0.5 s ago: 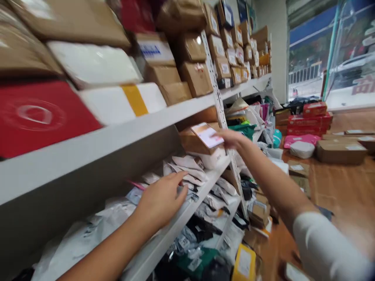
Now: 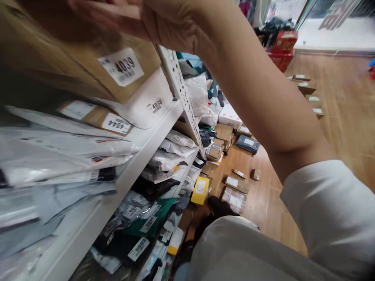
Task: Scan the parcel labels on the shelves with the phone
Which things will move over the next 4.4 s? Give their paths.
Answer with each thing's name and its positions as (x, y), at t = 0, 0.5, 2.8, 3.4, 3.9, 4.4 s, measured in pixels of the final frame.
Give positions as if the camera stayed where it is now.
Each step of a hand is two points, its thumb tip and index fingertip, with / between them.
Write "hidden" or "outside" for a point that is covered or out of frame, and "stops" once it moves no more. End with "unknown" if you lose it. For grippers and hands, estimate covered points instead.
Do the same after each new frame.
long narrow cardboard box: (239, 173) (239, 173) (250, 171) hidden hidden hidden

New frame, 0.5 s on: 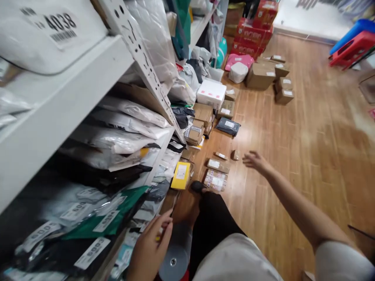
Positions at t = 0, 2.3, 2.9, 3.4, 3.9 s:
long narrow cardboard box: (221, 155) (231, 153) hidden hidden hidden
right hand: (245, 152)/(247, 150) (232, 156)/(234, 155) unknown

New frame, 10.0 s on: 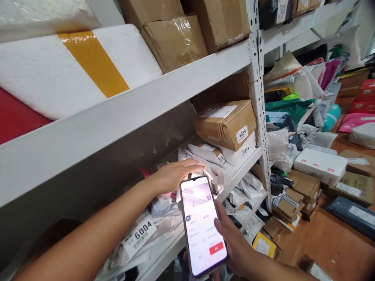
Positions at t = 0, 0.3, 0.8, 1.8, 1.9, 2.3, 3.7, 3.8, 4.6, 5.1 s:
smartphone: (202, 226) (203, 225) (205, 227) (229, 232) (236, 231) (251, 220) (209, 240) (210, 239) (205, 254) (204, 256)
left hand: (187, 176)/(203, 169) (195, 181)/(204, 169) (195, 181)/(204, 169) (187, 176)/(203, 169) stops
right hand: (212, 220)/(202, 200) (212, 218)/(202, 199) (214, 220)/(203, 199) (233, 269)/(232, 203) (239, 268)/(238, 203) (251, 247)/(258, 197) (207, 280)/(213, 210) (212, 257)/(214, 208) outside/(203, 226) outside/(204, 222)

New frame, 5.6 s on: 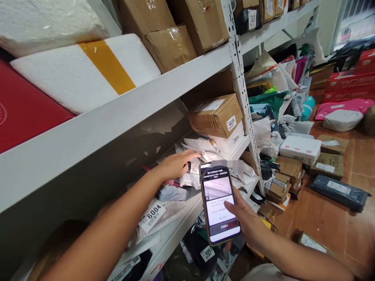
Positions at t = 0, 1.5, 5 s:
smartphone: (219, 203) (244, 186) (228, 168)
left hand: (187, 164)/(201, 156) (186, 160)/(194, 161) (223, 168)/(221, 164)
right hand: (223, 205)/(220, 182) (252, 206)/(248, 173) (238, 180)/(225, 156)

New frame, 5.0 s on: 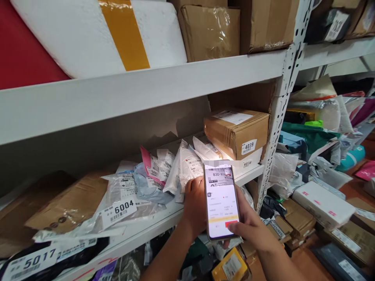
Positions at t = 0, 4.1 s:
smartphone: (221, 201) (254, 209)
white plastic mailer with shipping label: (187, 166) (180, 167)
left hand: (217, 194)/(218, 187) (209, 174)/(216, 156)
right hand: (227, 228)/(226, 182) (273, 226)/(253, 187)

